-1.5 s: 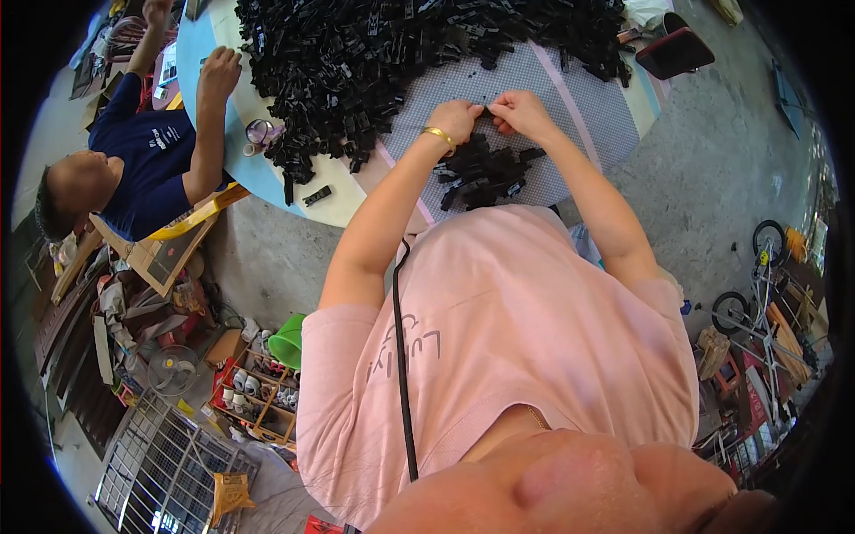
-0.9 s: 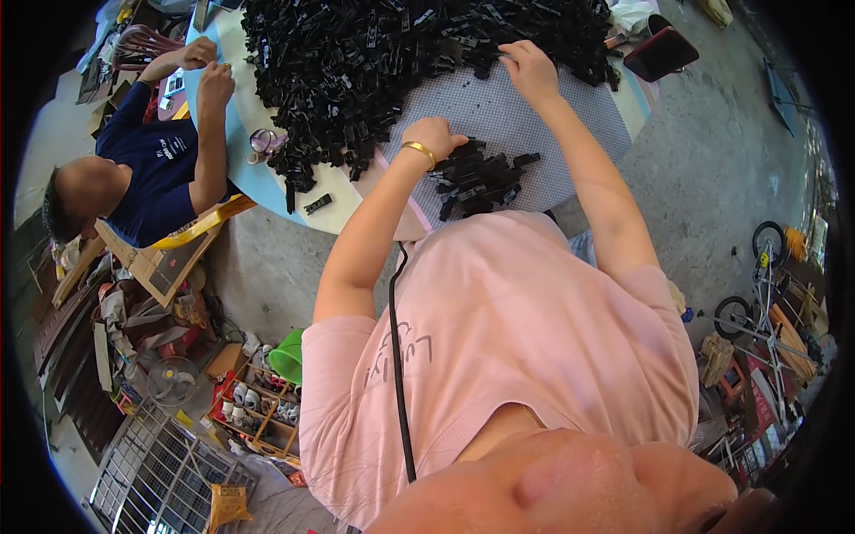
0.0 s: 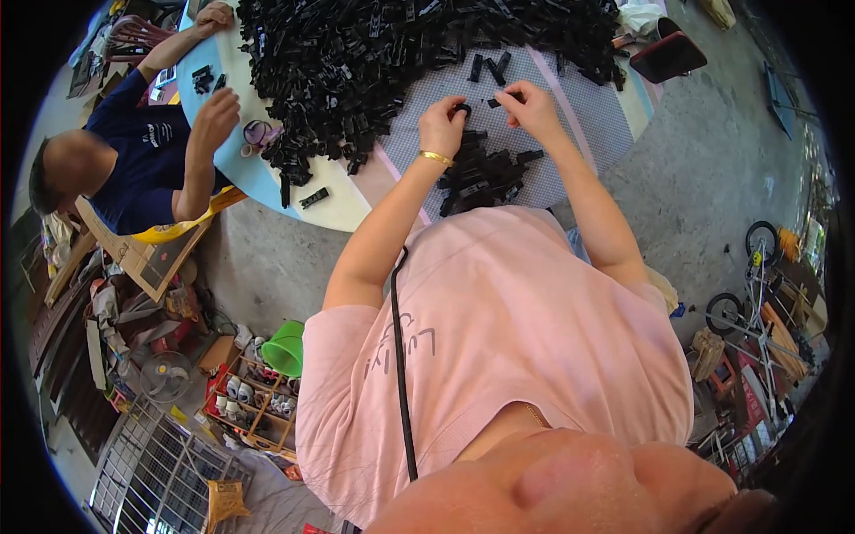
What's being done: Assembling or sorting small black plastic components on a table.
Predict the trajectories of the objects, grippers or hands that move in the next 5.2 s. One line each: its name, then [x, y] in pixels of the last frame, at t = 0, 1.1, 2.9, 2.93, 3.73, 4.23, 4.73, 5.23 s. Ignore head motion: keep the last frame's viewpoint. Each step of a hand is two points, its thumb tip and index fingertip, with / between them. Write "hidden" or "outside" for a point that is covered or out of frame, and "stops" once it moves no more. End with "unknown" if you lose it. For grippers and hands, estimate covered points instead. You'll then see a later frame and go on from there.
black plastic clip part: [461, 108] [458, 121] [448, 107] [448, 106] [450, 110] [452, 106] [478, 119] [478, 119]
black plastic clip part: [504, 99] [472, 119] [462, 104] [462, 104] [460, 108] [463, 107] hidden hidden
black plastic clip part: hidden hidden hidden hidden hidden hidden [445, 51] [456, 99]
black plastic clip part: [476, 68] [476, 68] [476, 68] [476, 68] [476, 68] [476, 68] [475, 68] [511, 99]
left hand: [461, 112]/[458, 102] [458, 121]/[452, 125] [451, 113]/[443, 100] [452, 113]/[444, 100] [451, 113]/[445, 118] [452, 111]/[446, 118] [452, 67]/[449, 61] [448, 115]/[450, 112]
right hand: [497, 97]/[500, 94] [464, 114]/[472, 118] [468, 109]/[461, 96] [467, 109]/[460, 97] [458, 104]/[467, 101] [457, 102]/[477, 113] [480, 73]/[493, 61] [504, 97]/[505, 91]

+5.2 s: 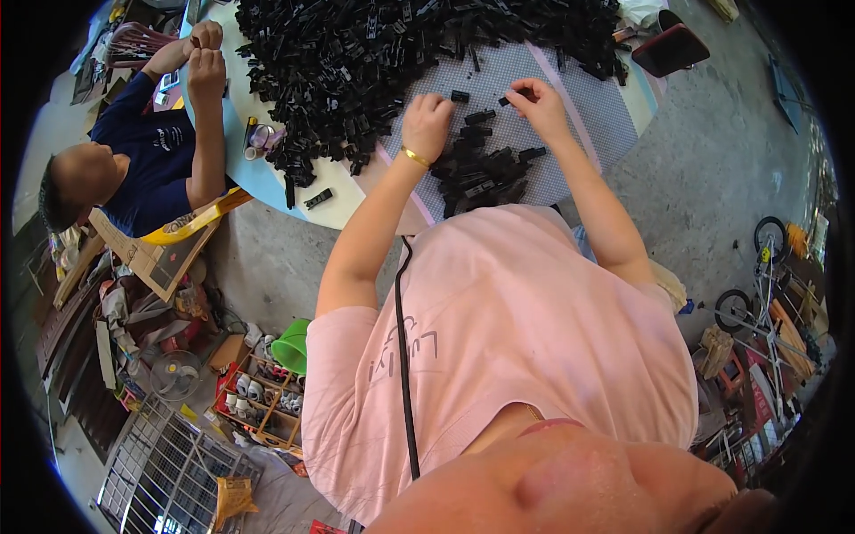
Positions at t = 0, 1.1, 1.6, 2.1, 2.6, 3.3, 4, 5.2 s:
black plastic clip part: [458, 97] [460, 96] [463, 95] [470, 117] [469, 125] hidden hidden hidden
black plastic clip part: [513, 96] [472, 93] [473, 95] hidden hidden hidden hidden hidden
black plastic clip part: hidden hidden hidden hidden hidden [454, 94] [459, 97] [472, 127]
black plastic clip part: hidden hidden hidden hidden [500, 75] [482, 94] [471, 95] hidden
left hand: [450, 114]/[452, 110] [457, 98]/[450, 104] [463, 95]/[458, 105] [459, 117]/[448, 123] [453, 62]/[452, 59] [451, 101]/[448, 93] [455, 94]/[441, 98] [465, 128]/[452, 133]
right hand: [506, 94]/[507, 89] [469, 95]/[465, 86] [467, 92]/[474, 95] [467, 93]/[489, 97] [493, 82]/[494, 67] [485, 94]/[482, 85] [467, 98]/[469, 93] [458, 64]/[476, 58]

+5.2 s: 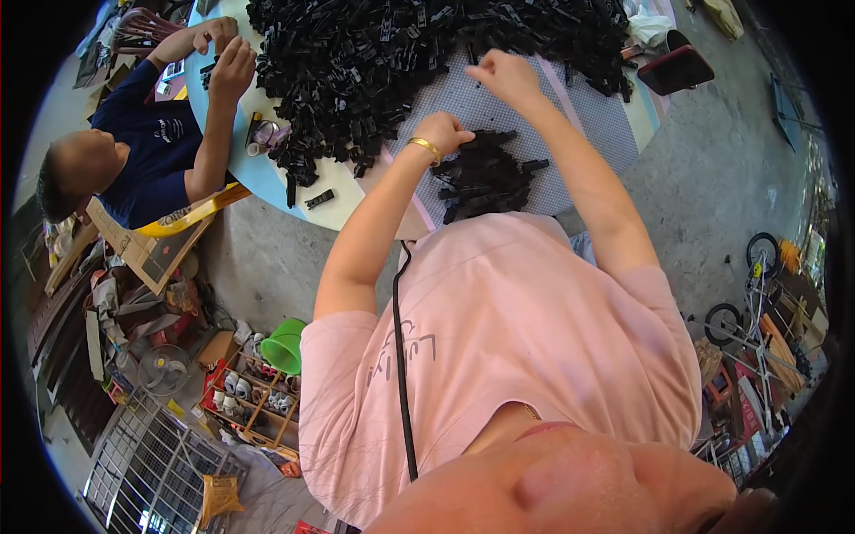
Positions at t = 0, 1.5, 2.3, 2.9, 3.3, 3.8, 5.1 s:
black plastic clip part: [472, 56] [461, 116] [460, 118] hidden hidden hidden hidden
black plastic clip part: hidden hidden hidden hidden [461, 93] [463, 104] [461, 110]
black plastic clip part: hidden hidden hidden hidden [504, 77] [525, 112] [474, 110]
left hand: [470, 136]/[456, 140] [438, 115]/[432, 108] [453, 113]/[447, 122] [446, 76]/[444, 67] [460, 101]/[457, 99] [458, 108]/[465, 100] [465, 114]/[462, 101]
right hand: [468, 72]/[485, 67] [467, 114]/[462, 108] [464, 114]/[467, 112] [488, 76]/[493, 69] [502, 81]/[504, 71] [519, 117]/[525, 109] [474, 107]/[473, 101]

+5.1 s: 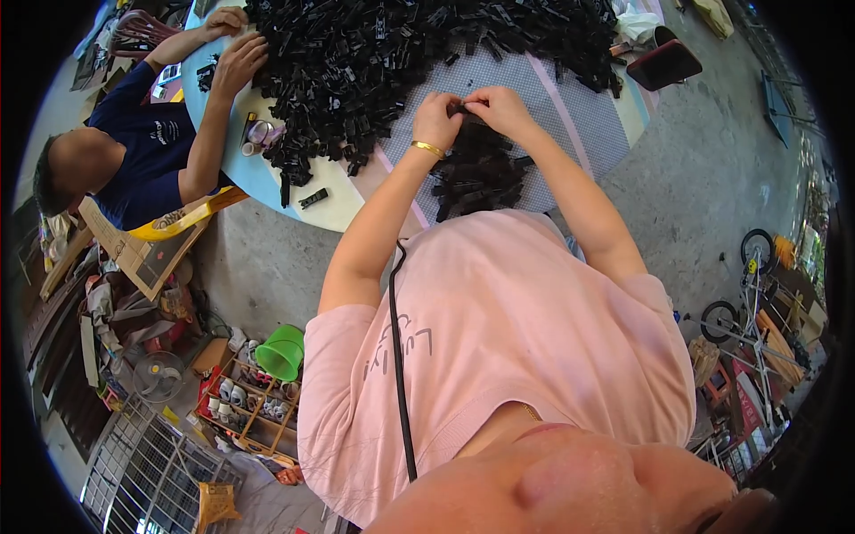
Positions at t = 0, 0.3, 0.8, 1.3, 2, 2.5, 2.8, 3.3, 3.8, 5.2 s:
black plastic clip part: [454, 108] [460, 109] [464, 108] [462, 106] [463, 106] [476, 124] [476, 124] [476, 124] hidden hidden
black plastic clip part: hidden hidden hidden hidden hidden [451, 58] [462, 72] [458, 93] [457, 100] [450, 104]
black plastic clip part: hidden hidden hidden hidden hidden hidden [490, 62] [471, 94] [469, 99] [460, 103]
left hand: [458, 113]/[454, 100] [460, 110]/[451, 107] [460, 110]/[449, 109] [457, 106]/[450, 110] [459, 102]/[453, 113] [457, 66]/[445, 59] [455, 75]/[448, 72] [454, 100]/[457, 88] [453, 105]/[455, 93] [453, 109]/[449, 106]
right hand: [466, 105]/[465, 99] [467, 106]/[469, 101] [472, 105]/[471, 106] [470, 105]/[473, 102] [464, 103]/[474, 111] [479, 63]/[494, 59] [491, 67]/[495, 62] [475, 96]/[469, 91] [472, 98]/[465, 96] [462, 103]/[461, 98]

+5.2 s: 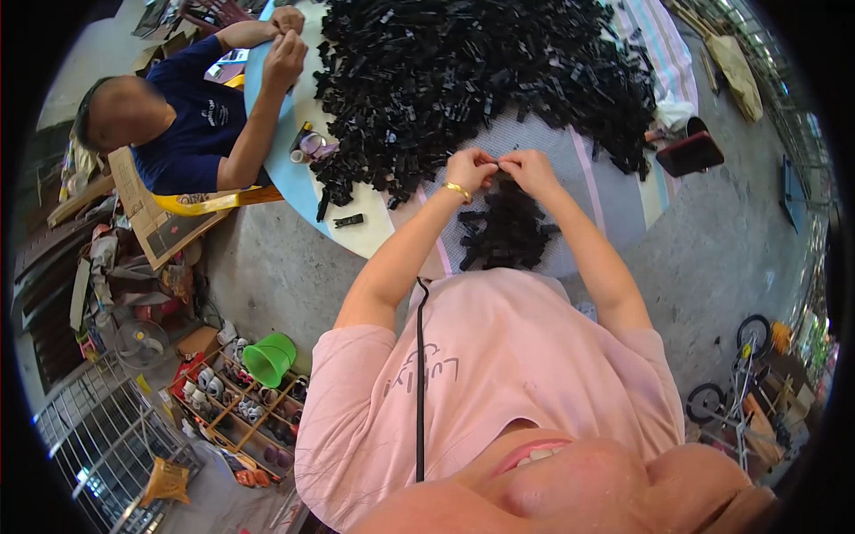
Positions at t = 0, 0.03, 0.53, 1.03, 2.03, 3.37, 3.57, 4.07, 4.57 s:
white woven sack: hidden hidden hidden hidden [505, 281] [523, 307] [523, 308] [517, 303] [540, 295]
small pile of black plastic clips: [505, 230] [505, 230] [505, 230] [509, 231] [492, 215] [494, 241] [493, 256] [485, 239] [499, 282]
left hand: [493, 170]/[491, 166] [493, 170]/[490, 166] [491, 169]/[481, 166] [501, 209]/[499, 183] [426, 298]/[423, 296] [492, 305]/[499, 309] [493, 309]/[500, 308] [490, 310]/[496, 309] [488, 309]/[495, 303]
right hand: [503, 166]/[503, 161] [502, 166]/[502, 162] [498, 165]/[505, 167] [539, 208]/[539, 203] [524, 281]/[520, 269] [515, 263]/[519, 245] [519, 305]/[519, 292] [470, 211]/[485, 175] [495, 297]/[493, 282]

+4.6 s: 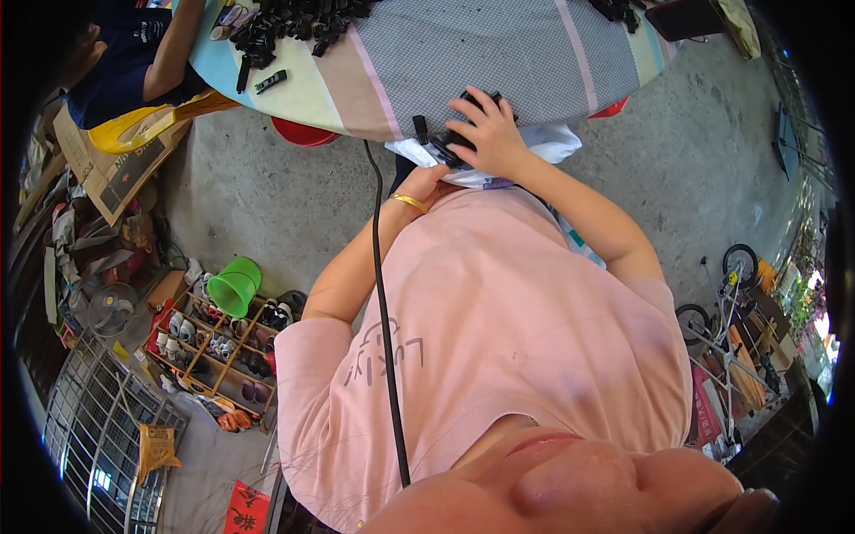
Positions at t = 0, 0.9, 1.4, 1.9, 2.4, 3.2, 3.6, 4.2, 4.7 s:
white woven sack: [514, 150] [474, 162] [470, 152] [474, 162] hidden hidden hidden hidden hidden
large heap of black plastic parts: [294, 21] [294, 21] [294, 21] [294, 21] [294, 21] outside outside outside outside
left hand: [450, 167]/[459, 163] [453, 171]/[458, 165] [453, 168]/[452, 154] [459, 165]/[442, 154] [272, 129]/[274, 130] outside outside outside [499, 42]/[515, 8]
right hand: [457, 147]/[451, 128] [485, 154]/[489, 153] [509, 129]/[522, 103] [506, 180]/[510, 165] [573, 79]/[576, 73] outside outside outside [529, 15]/outside

